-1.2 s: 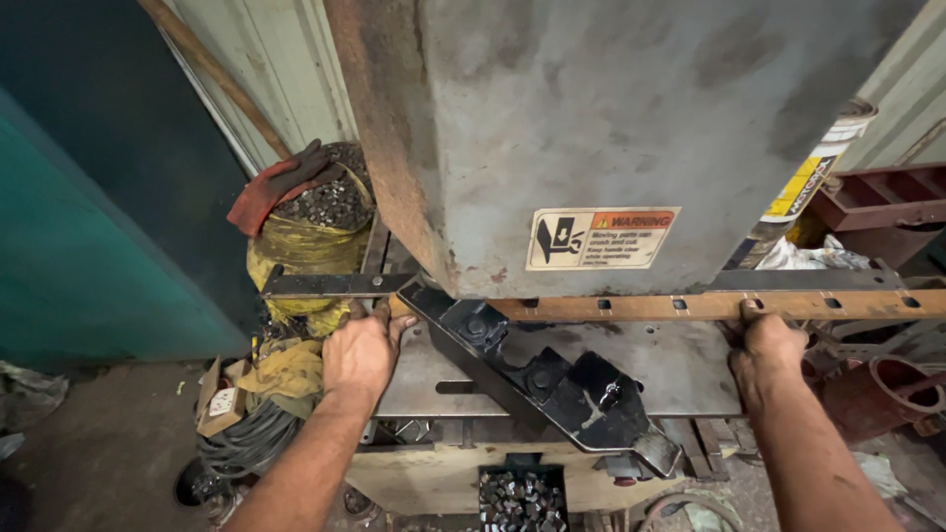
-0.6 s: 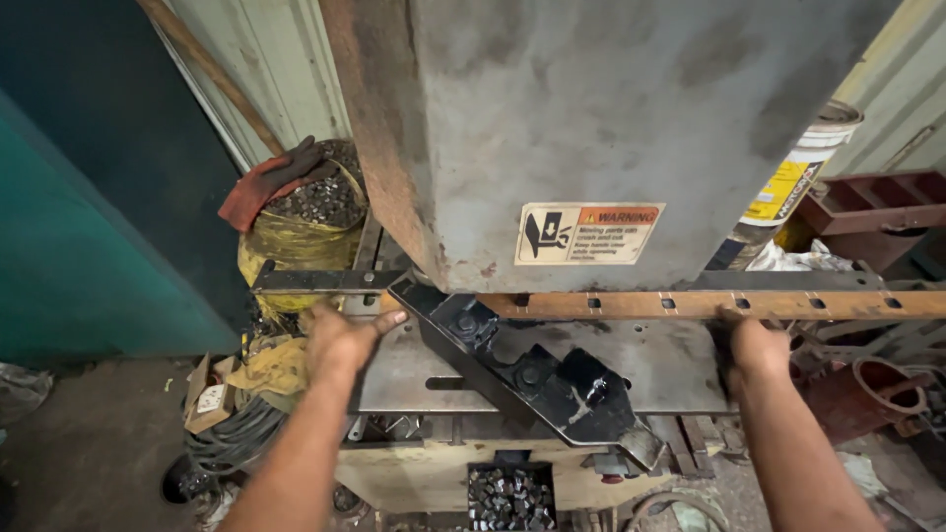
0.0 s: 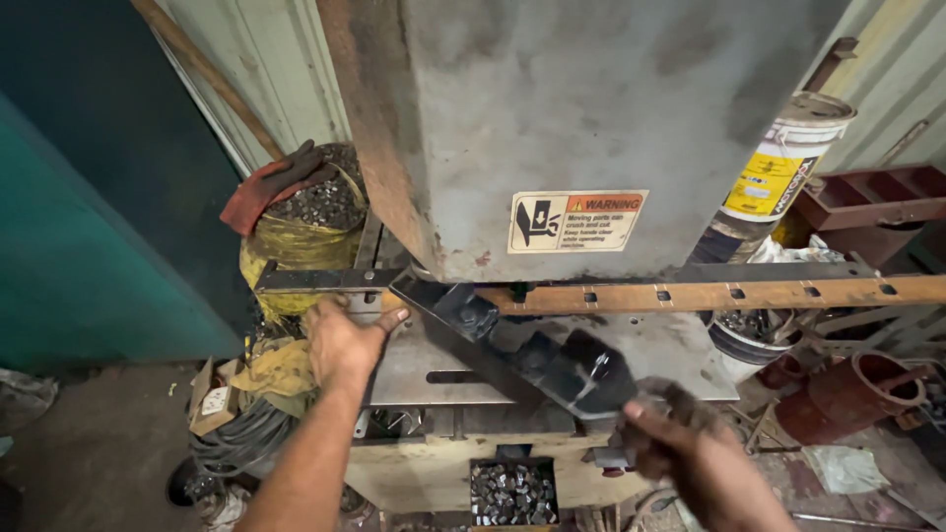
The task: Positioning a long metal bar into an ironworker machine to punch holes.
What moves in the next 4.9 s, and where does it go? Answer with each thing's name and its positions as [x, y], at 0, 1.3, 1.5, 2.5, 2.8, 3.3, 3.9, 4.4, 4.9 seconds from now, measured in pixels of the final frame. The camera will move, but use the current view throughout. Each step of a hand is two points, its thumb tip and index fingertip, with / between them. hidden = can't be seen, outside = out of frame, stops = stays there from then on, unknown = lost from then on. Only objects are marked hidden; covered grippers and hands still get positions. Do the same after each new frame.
long rusty metal bar with punched holes: [680, 296] [703, 299] [704, 299] [679, 303] [665, 300] stops
left hand: [404, 316]/[335, 302] [400, 316]/[373, 304] [400, 315]/[373, 303] [399, 316]/[383, 304] [414, 329]/[414, 326] [415, 329]/[426, 315] [422, 328]/[426, 313] [422, 330]/[424, 319] [423, 330]/[422, 322]
right hand: [637, 403]/[638, 390] [656, 289]/[673, 270] [658, 290]/[675, 273] [706, 305]/[708, 305] [731, 300]/[737, 293] [714, 295]/[735, 286] [719, 296]/[736, 290] [722, 296]/[746, 290] [723, 298]/[750, 293]

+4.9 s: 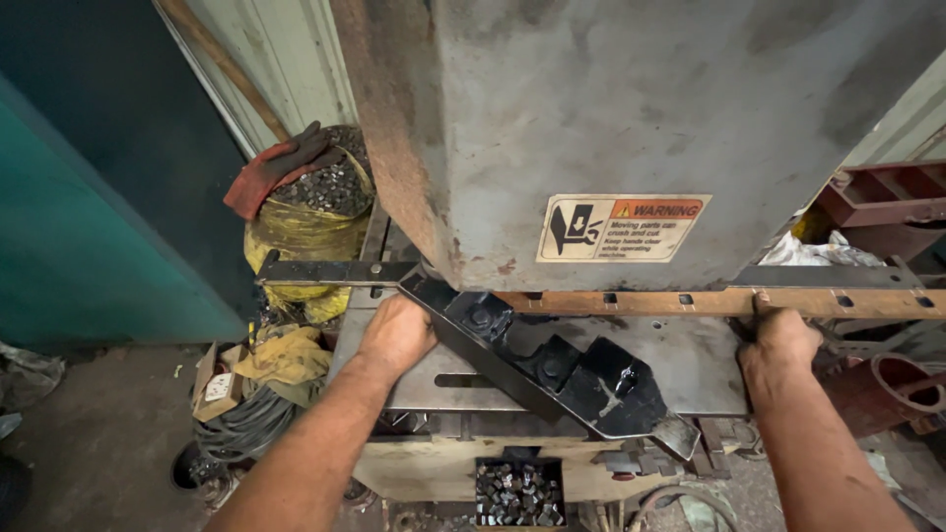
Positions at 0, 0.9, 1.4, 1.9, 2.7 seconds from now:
long rusty metal bar with punched holes: [704, 303] [712, 299] [748, 301] stops
black hinged punch stripper guard: [547, 362] [544, 359] [544, 308] stops
left hand: [440, 323]/[440, 313] [440, 311]/[442, 298] [459, 320]/[441, 313] [461, 316]/[450, 300] [452, 314]/[441, 305]
right hand: [764, 293]/[793, 288] [671, 428]/[680, 409] [686, 286]/[691, 262] [684, 284]/[693, 260] [690, 286]/[693, 269]

